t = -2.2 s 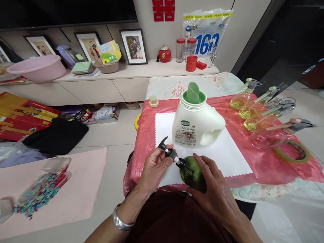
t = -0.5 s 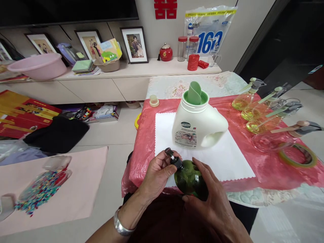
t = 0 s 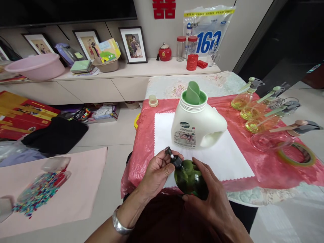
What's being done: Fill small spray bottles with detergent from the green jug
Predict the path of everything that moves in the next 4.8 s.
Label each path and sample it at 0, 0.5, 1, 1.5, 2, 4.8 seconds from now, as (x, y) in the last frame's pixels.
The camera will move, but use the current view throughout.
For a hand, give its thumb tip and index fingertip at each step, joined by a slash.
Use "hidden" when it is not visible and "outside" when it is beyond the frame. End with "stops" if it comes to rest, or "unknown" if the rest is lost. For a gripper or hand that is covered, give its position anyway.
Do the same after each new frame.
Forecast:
round green dispenser bottle: (190, 179) (190, 177) (190, 178) (189, 177) (189, 176) (166, 90)
black pump head: (173, 157) (172, 158) (173, 157) (173, 155) (173, 154) (164, 77)
left hand: (177, 165)/(177, 154) (175, 162)/(176, 154) (176, 163)/(177, 153) (175, 164)/(178, 152) (173, 163)/(176, 152) (159, 154)/(163, 148)

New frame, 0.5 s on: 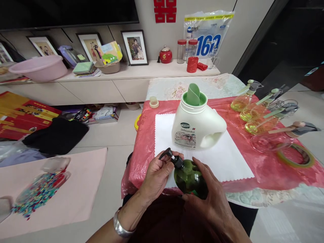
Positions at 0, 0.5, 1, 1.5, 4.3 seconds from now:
round green dispenser bottle: (190, 178) (190, 178) (189, 178) (189, 177) (166, 92)
black pump head: (173, 158) (174, 157) (173, 155) (174, 154) (165, 79)
left hand: (176, 162)/(177, 154) (177, 163)/(178, 153) (175, 164)/(178, 152) (174, 163)/(177, 152) (159, 155)/(164, 149)

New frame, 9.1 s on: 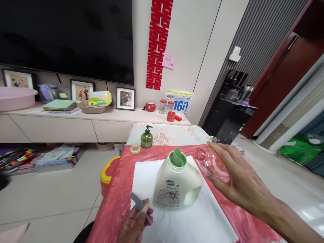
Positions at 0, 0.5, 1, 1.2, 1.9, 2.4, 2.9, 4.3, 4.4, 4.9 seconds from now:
clear pink spray bottle: (213, 163) (205, 157) (201, 154) (201, 154) (200, 153) (199, 152) (199, 151) (201, 149) stops
right hand: (217, 169)/(210, 145) (215, 164)/(200, 143) (215, 161)/(198, 142) (214, 160)/(197, 142) (214, 156)/(196, 140) (213, 154)/(195, 140) (210, 153)/(195, 140) (213, 152)/(195, 139) (213, 152)/(195, 139) (212, 149)/(194, 139)

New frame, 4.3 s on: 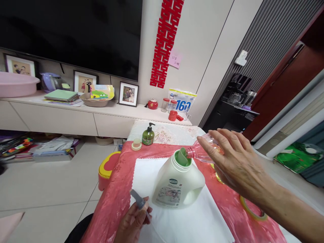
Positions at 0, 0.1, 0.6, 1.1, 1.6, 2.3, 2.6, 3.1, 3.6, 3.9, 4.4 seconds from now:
clear pink spray bottle: (207, 150) (207, 150) (207, 148) (207, 145) (210, 140) (211, 138) (211, 139) (229, 170) (208, 240) (202, 239) outside
grey and peach trigger spray head: (139, 200) (139, 200) (139, 200) (139, 200) (139, 200) (139, 200) (139, 200) (141, 198) (140, 197) (137, 198) (154, 213)
left hand: (144, 208)/(147, 200) (144, 208)/(147, 199) (143, 208)/(146, 199) (143, 208)/(147, 200) (143, 208)/(146, 200) (143, 209)/(146, 200) (143, 208)/(147, 200) (147, 208)/(148, 199) (148, 204)/(147, 194) (145, 203)/(143, 195) (165, 227)/(163, 210)
right hand: (218, 153)/(202, 139) (219, 154)/(202, 140) (218, 151)/(201, 140) (216, 149)/(199, 139) (213, 147)/(196, 140) (211, 148)/(192, 141) (206, 148)/(190, 145) (223, 180)/(223, 152) outside/(203, 219) outside/(195, 220) outside/(187, 219)

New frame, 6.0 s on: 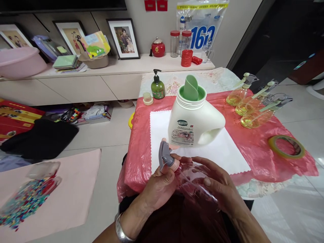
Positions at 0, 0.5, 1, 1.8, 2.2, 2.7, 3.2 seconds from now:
clear pink spray bottle: (197, 184) (195, 176) (190, 175) (189, 176) (186, 174) (189, 173) (187, 176)
grey and peach trigger spray head: (167, 156) (160, 152) (156, 152) (154, 153) (153, 150) (159, 146) (153, 150)
left hand: (176, 172)/(180, 160) (168, 160)/(172, 152) (163, 162)/(167, 153) (161, 163)/(165, 151) (161, 160)/(165, 150) (166, 156)/(168, 146) (165, 160)/(166, 153)
right hand: (202, 180)/(193, 161) (212, 191)/(213, 171) (206, 177)/(199, 152) (206, 167)/(189, 155) (196, 193)/(198, 156) (196, 189)/(199, 158) (190, 199)/(197, 167)

